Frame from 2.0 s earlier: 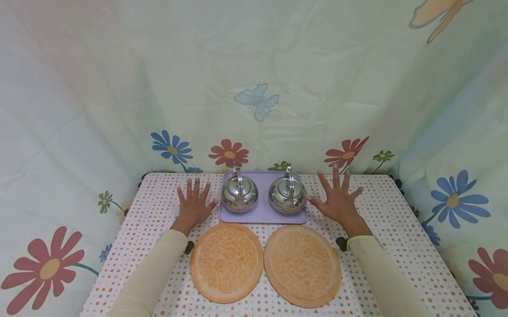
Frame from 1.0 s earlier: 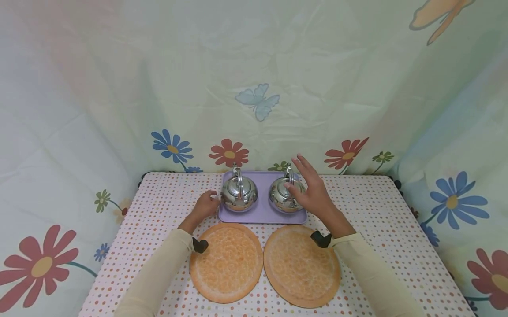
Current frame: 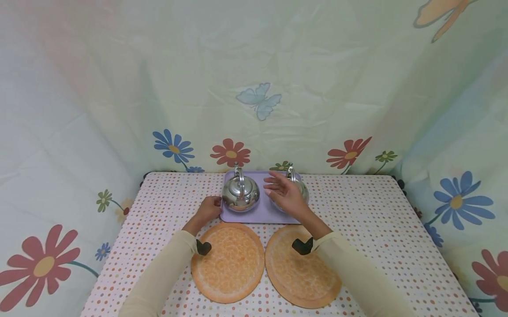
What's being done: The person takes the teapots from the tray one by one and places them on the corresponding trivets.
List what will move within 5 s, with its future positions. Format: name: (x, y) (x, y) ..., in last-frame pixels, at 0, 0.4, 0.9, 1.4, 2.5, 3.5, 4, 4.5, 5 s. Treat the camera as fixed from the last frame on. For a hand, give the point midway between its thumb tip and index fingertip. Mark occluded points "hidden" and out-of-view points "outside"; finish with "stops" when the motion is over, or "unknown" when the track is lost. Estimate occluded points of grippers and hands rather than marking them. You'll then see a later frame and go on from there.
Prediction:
shiny steel teapot: (240, 192) (240, 192) (240, 192) (240, 192) (239, 194) (239, 200) (238, 206) (238, 208) (236, 217)
right hand: (279, 182) (268, 185) (263, 186) (256, 185) (250, 187) (249, 193) (247, 200) (248, 204) (246, 214)

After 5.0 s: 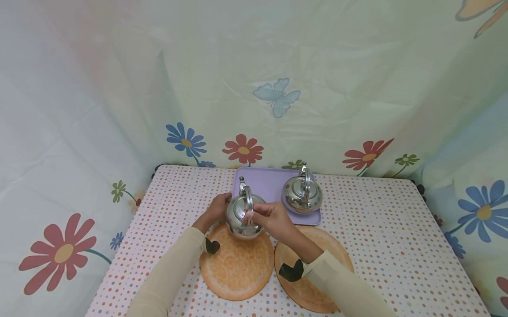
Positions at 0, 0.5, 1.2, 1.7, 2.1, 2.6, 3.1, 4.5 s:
shiny steel teapot: (246, 215) (243, 226) (240, 235) (239, 242) (238, 244) (239, 248) stops
right hand: (257, 213) (253, 226) (251, 236) (250, 243) (249, 246) (249, 250) (249, 256) (261, 243)

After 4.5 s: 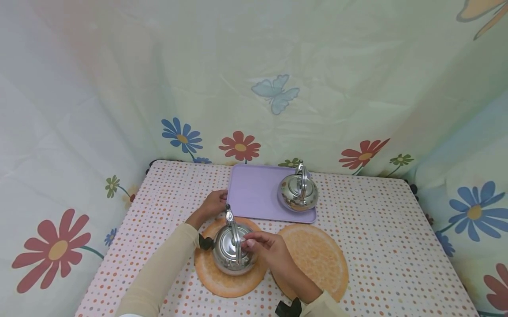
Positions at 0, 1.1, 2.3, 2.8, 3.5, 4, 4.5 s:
right hand: (257, 240) (270, 230) (289, 217) (298, 210) (314, 200) (318, 192) (315, 187)

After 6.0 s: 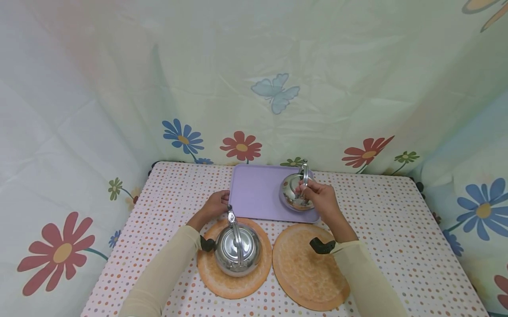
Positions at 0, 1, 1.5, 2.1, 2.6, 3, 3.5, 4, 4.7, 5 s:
shiny steel teapot: (299, 191) (298, 191) (301, 194) (298, 199) (299, 202) (299, 204) (302, 207) (306, 212) (310, 224) (314, 232)
right hand: (311, 185) (309, 190) (312, 195) (311, 200) (311, 202) (310, 207) (315, 210) (320, 217) (326, 231) (330, 238)

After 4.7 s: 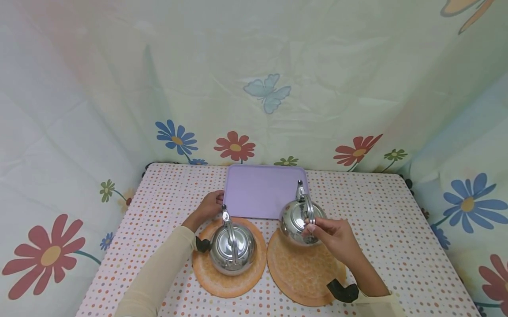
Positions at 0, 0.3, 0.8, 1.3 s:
shiny steel teapot: (303, 221) (306, 228) (311, 243) hidden
right hand: (319, 227) (322, 235) (327, 248) unknown

